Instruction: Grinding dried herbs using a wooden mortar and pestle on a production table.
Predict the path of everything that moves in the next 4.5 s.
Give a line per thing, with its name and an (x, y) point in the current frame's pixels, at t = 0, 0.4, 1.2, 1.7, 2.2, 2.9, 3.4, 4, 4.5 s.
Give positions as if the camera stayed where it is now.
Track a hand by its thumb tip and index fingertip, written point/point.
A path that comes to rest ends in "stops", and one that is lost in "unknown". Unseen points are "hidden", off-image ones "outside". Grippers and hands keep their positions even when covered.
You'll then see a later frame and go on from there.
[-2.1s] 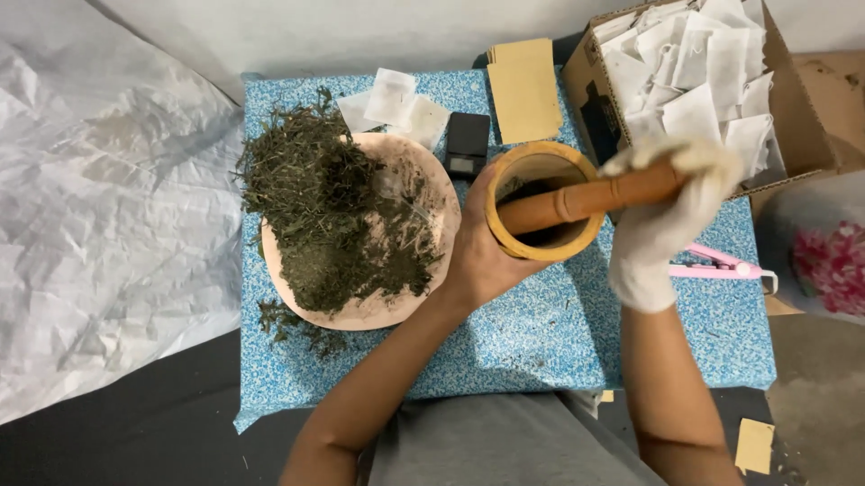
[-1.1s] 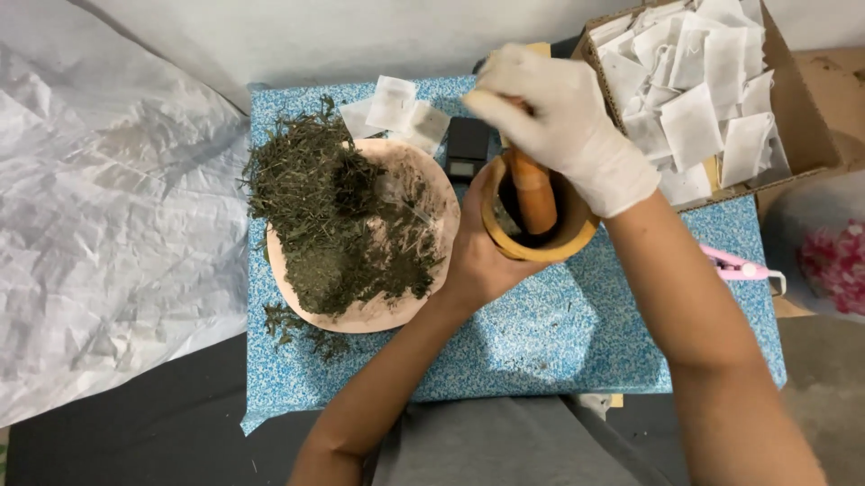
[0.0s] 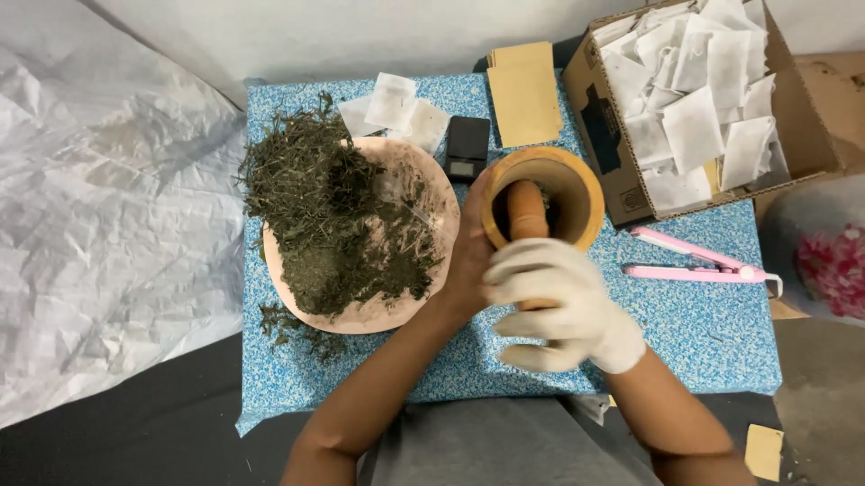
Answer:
wooden pestle: (531, 243) (502, 181) (565, 241) (505, 183) (587, 180) (532, 249) (513, 181) (595, 190) (550, 254)
left hand: (543, 256)/(484, 175) (562, 252)/(500, 181) (557, 260)/(481, 170) (561, 269)/(500, 180) (560, 267)/(492, 173) (536, 266)/(483, 177) (561, 266)/(496, 165) stops
right hand: (506, 345)/(507, 327) (421, 163)/(453, 150) (590, 331)/(568, 328) (415, 127)/(476, 166) (640, 72)/(607, 126) (486, 284)/(480, 279) (432, 98)/(483, 142) (694, 100)/(642, 151) (536, 313)/(543, 313)

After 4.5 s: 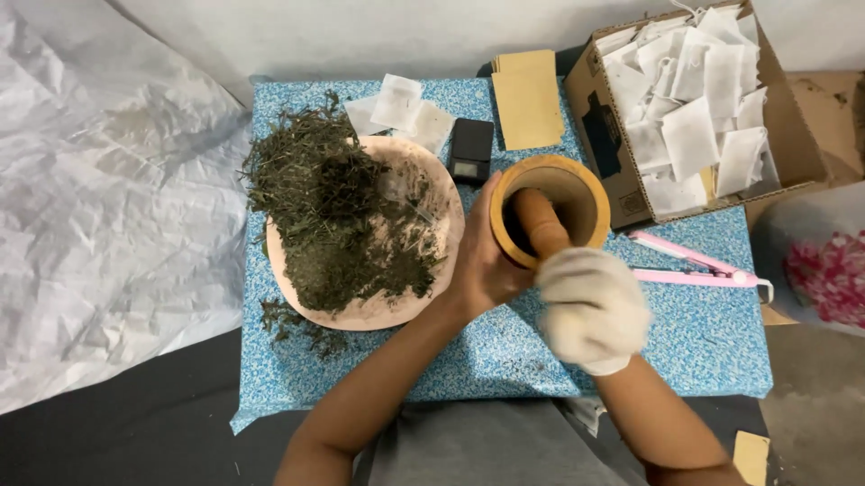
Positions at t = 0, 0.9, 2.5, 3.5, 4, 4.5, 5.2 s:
wooden pestle: (557, 254) (603, 185) (604, 209) (582, 219) (593, 244) (603, 278) (610, 232)
wooden mortar: (550, 213) (555, 211) (548, 213) (549, 210) (551, 233) (547, 248) (551, 250)
left hand: (560, 268)/(494, 172) (568, 262)/(506, 175) (564, 265)/(501, 180) (567, 264)/(491, 177) (576, 284)/(517, 190) (563, 302)/(506, 209) (585, 287)/(512, 199)
right hand: (542, 310)/(549, 311) (675, 92)/(638, 136) (608, 235)/(652, 243) (639, 179)/(583, 203) (639, 220)/(613, 247) (558, 281)/(574, 245) (555, 214)/(568, 206)

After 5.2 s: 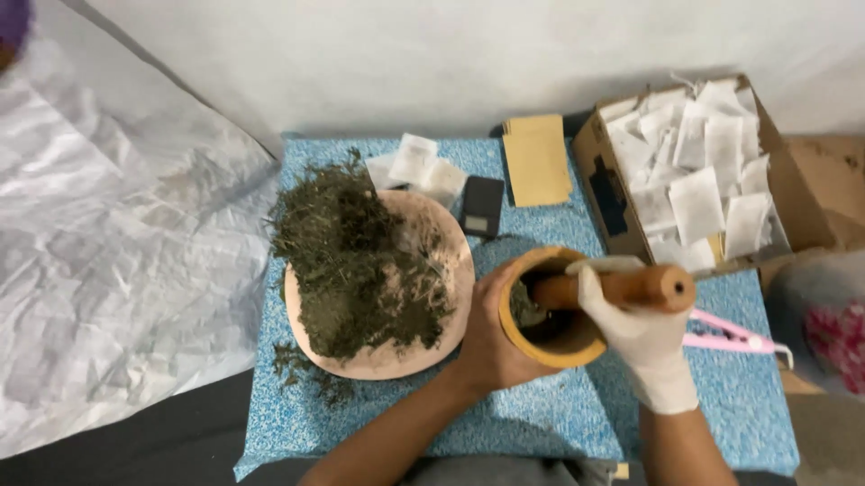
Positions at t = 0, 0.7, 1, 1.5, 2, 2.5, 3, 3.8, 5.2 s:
wooden pestle: (615, 290) (604, 298) (594, 297) (599, 305) (615, 311) (620, 288) (593, 284) (581, 300) (594, 284)
left hand: (592, 343)/(519, 257) (578, 344)/(511, 265) (579, 349)/(513, 266) (587, 348)/(519, 257) (568, 350)/(516, 259) (571, 353)/(512, 266) (576, 348)/(536, 258) (579, 345)/(544, 260) (569, 350)/(510, 265)
right hand: (561, 270)/(574, 263) (551, 286)/(567, 288) (542, 279)/(549, 283) (550, 290)/(557, 286) (563, 295)/(567, 296) (574, 273)/(576, 272) (550, 274)/(557, 270) (540, 287)/(545, 284) (543, 281)/(555, 287)

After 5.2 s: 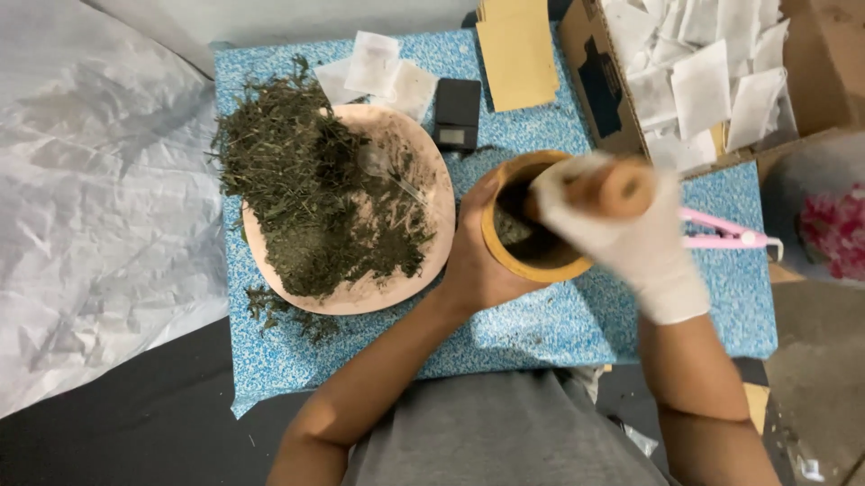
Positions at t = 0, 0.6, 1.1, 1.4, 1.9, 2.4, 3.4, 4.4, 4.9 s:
wooden pestle: (589, 194) (595, 210) (603, 205) (613, 214) (598, 209) (595, 205) (506, 247) (596, 247) (597, 173)
left hand: (561, 269)/(493, 181) (568, 257)/(489, 176) (563, 266)/(501, 175) (559, 269)/(492, 186) (563, 268)/(494, 184) (575, 264)/(525, 164) (536, 254)/(503, 174) (573, 272)/(497, 180) (565, 267)/(490, 180)
right hand: (531, 197)/(545, 201) (533, 201)/(541, 206) (545, 197)/(557, 195) (581, 204)/(608, 168) (602, 183)/(628, 171) (599, 183)/(634, 181) (479, 236)/(474, 244) (637, 259)/(620, 270) (620, 93)/(635, 120)

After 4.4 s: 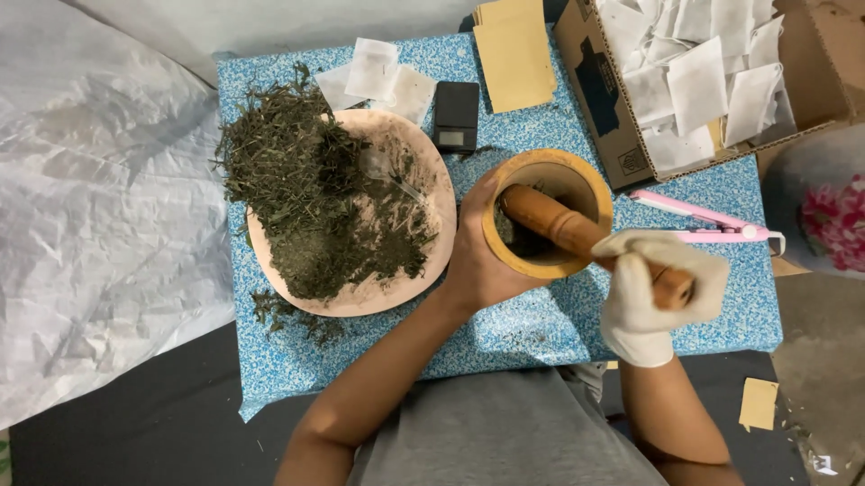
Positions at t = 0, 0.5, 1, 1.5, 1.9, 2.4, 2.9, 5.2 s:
wooden pestle: (595, 243) (594, 170) (493, 212) (544, 264) (609, 212) (522, 178) (546, 244) (649, 233)
left hand: (573, 268)/(496, 179) (566, 264)/(489, 179) (561, 276)/(497, 185) (530, 234)/(488, 169) (568, 263)/(506, 177) (564, 272)/(497, 184) (534, 224)/(496, 153) (567, 268)/(508, 172)
right hand: (636, 254)/(619, 266) (614, 91)/(629, 117) (406, 158)/(465, 175) (514, 295)/(518, 289) (665, 172)/(673, 187) (473, 101)/(497, 110) (523, 295)/(522, 285) (650, 220)/(628, 211)

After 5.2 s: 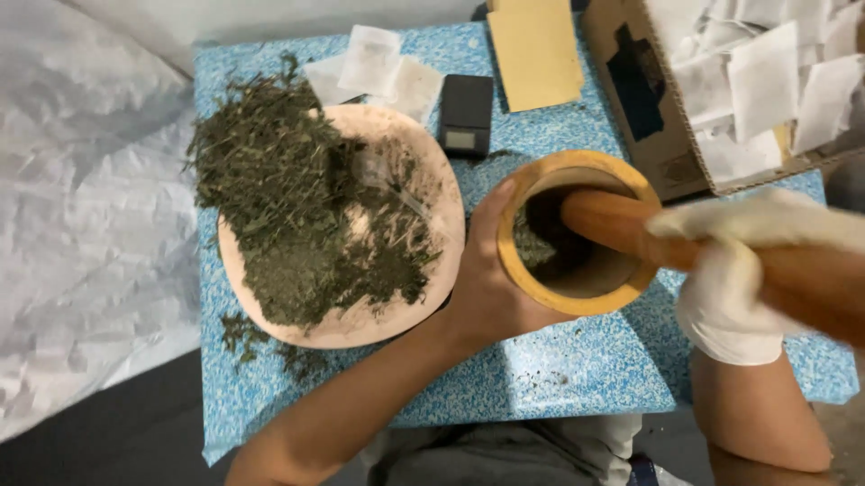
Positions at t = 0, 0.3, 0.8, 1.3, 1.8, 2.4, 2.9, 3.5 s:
wooden pestle: (710, 257) (699, 241) (697, 219) (677, 239) (661, 194) (688, 202) (712, 230) (723, 190)
left hand: (601, 299)/(526, 175) (583, 304)/(504, 184) (594, 295)/(505, 187) (591, 301)/(509, 185) (595, 298)/(513, 178) (605, 295)/(525, 177) (602, 296)/(519, 183) (592, 298)/(504, 185)
right hand: (711, 240)/(678, 227) (662, 240)/(633, 208) (644, 207)/(669, 184) (613, 237)/(637, 202) (599, 203)/(606, 169) (656, 192)/(817, 134) (710, 194)/outside (654, 171)/(776, 108)

